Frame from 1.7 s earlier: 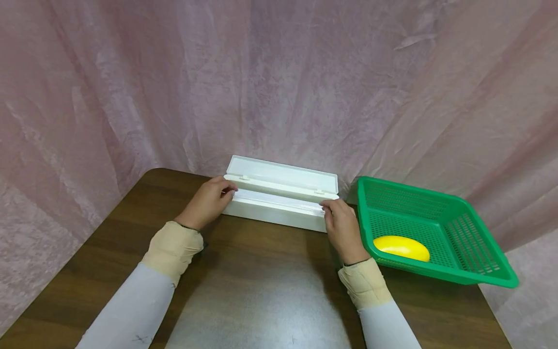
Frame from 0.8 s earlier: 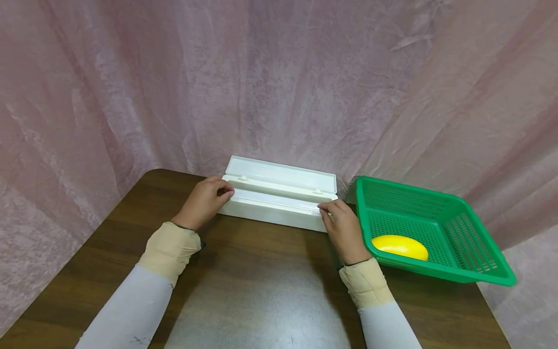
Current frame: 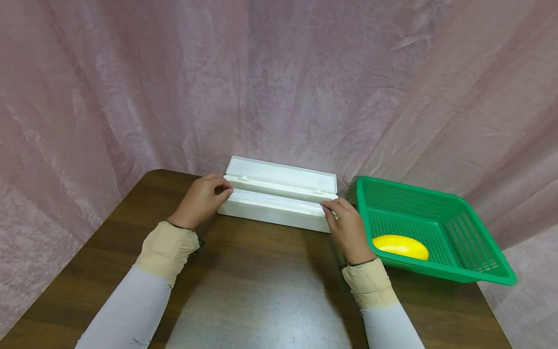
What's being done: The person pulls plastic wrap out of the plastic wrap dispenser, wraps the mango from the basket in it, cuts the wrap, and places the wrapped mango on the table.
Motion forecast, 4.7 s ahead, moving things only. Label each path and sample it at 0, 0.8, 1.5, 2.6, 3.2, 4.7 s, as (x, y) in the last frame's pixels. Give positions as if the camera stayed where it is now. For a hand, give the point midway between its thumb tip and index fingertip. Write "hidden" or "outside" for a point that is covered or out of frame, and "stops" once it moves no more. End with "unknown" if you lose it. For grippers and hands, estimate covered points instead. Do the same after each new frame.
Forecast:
left hand: (231, 191) (229, 188) (228, 184) (226, 181) stops
right hand: (319, 206) (322, 203) (324, 201) (327, 200) (329, 200) (334, 202)

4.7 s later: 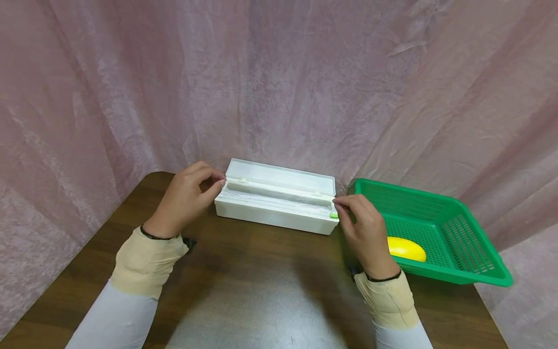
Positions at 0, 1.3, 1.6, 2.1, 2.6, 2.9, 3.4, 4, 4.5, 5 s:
clear plastic wrap sheet: (278, 199) (276, 216) (273, 224) (271, 237) (270, 238) stops
left hand: (222, 182) (214, 220) (213, 230) (214, 244) (211, 249) (211, 254) (210, 256) stops
right hand: (333, 204) (329, 229) (326, 239) (316, 253) (315, 260) (317, 264) (312, 273) stops

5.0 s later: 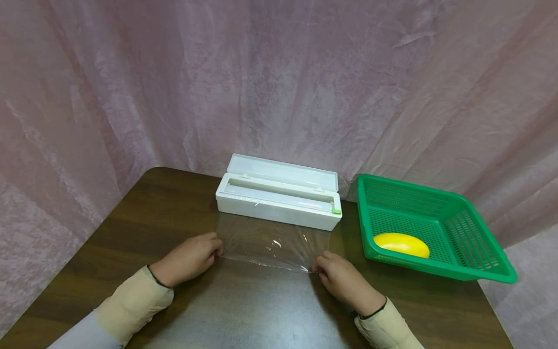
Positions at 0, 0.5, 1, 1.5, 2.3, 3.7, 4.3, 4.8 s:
left hand: (214, 255) (213, 256) (210, 256) (214, 250) (219, 242) stops
right hand: (315, 272) (319, 273) (322, 274) (319, 266) (330, 242) (364, 228) (373, 231) (382, 235)

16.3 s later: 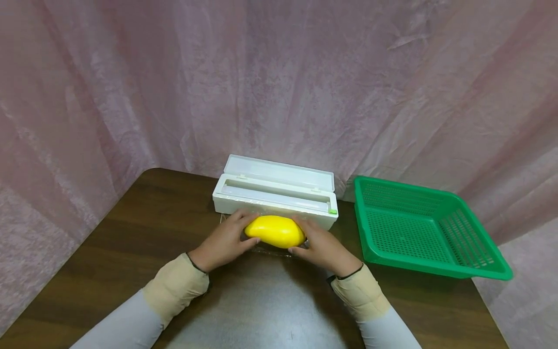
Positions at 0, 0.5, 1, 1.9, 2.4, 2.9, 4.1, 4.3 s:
left hand: (258, 227) (254, 227) (253, 228) (252, 230) (252, 230) (251, 229) (266, 239) (268, 239)
right hand: (288, 233) (288, 233) (288, 232) (293, 237) (300, 254) (302, 253) (298, 250) (297, 248)

